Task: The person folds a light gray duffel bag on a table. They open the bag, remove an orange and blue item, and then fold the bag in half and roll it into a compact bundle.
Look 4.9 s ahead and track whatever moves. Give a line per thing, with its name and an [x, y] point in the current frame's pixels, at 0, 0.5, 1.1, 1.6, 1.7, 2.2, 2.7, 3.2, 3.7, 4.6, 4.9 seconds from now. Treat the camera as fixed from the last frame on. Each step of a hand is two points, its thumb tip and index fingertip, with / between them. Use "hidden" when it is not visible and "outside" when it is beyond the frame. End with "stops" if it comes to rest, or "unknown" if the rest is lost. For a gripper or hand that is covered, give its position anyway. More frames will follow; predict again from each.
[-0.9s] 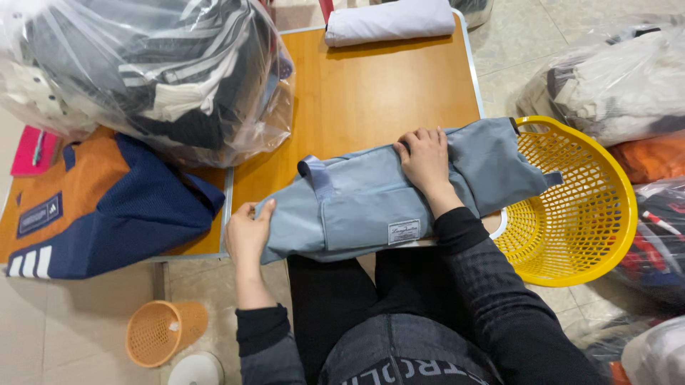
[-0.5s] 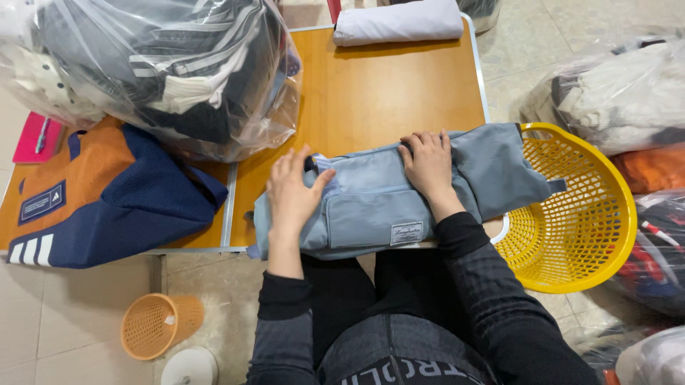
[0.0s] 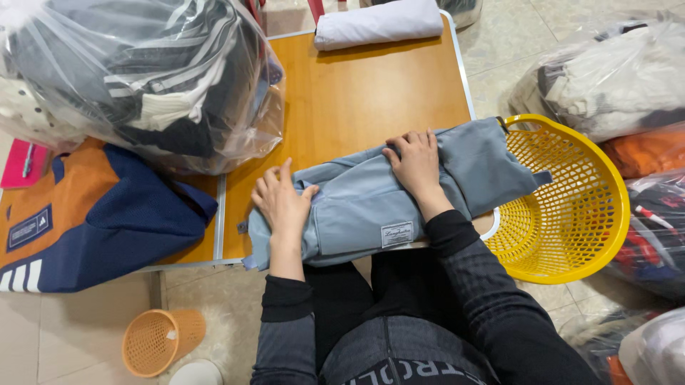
left hand: [316, 187]/[286, 161] [399, 195]/[381, 164] [385, 185]/[369, 161] [360, 162]/[351, 152] [360, 160]/[349, 156] [350, 163]/[349, 147] [395, 183]/[383, 160] [396, 182]/[383, 159] [396, 206]/[383, 178] stops
right hand: [384, 151]/[390, 144] [385, 148]/[390, 146] [389, 146]/[390, 143] [389, 154]/[390, 148] [389, 151]/[391, 145] [382, 154]/[386, 145] [407, 147]/[404, 134] [497, 189]/[506, 200] [508, 174]/[508, 165] [431, 212]/[433, 180] [516, 176]/[567, 165]

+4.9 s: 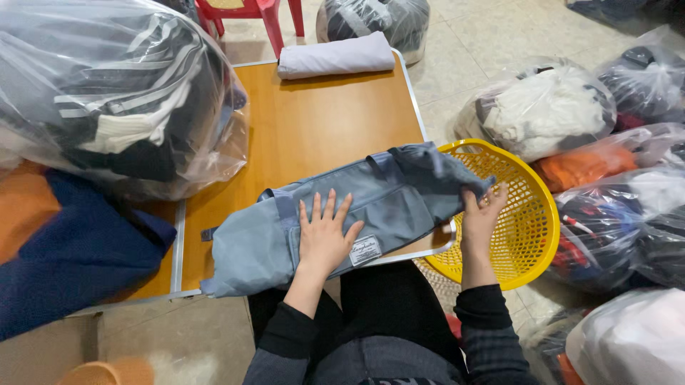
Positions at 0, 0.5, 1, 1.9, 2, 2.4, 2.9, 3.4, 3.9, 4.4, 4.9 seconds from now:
light gray-blue duffel bag: [342, 217] [346, 215] [346, 214] [345, 210] [344, 211] [346, 210] [343, 210] [348, 211] [346, 210] [321, 228] [315, 229]
right hand: [465, 189]/[505, 177] [410, 169]/[416, 149] [409, 164]/[415, 146] [319, 217]/[320, 192] [318, 218]/[318, 191] [318, 215]/[320, 189] [318, 216]/[321, 191] [319, 216]/[321, 191] [319, 218]/[320, 192] [290, 239]/[296, 208] [332, 233]/[333, 208]

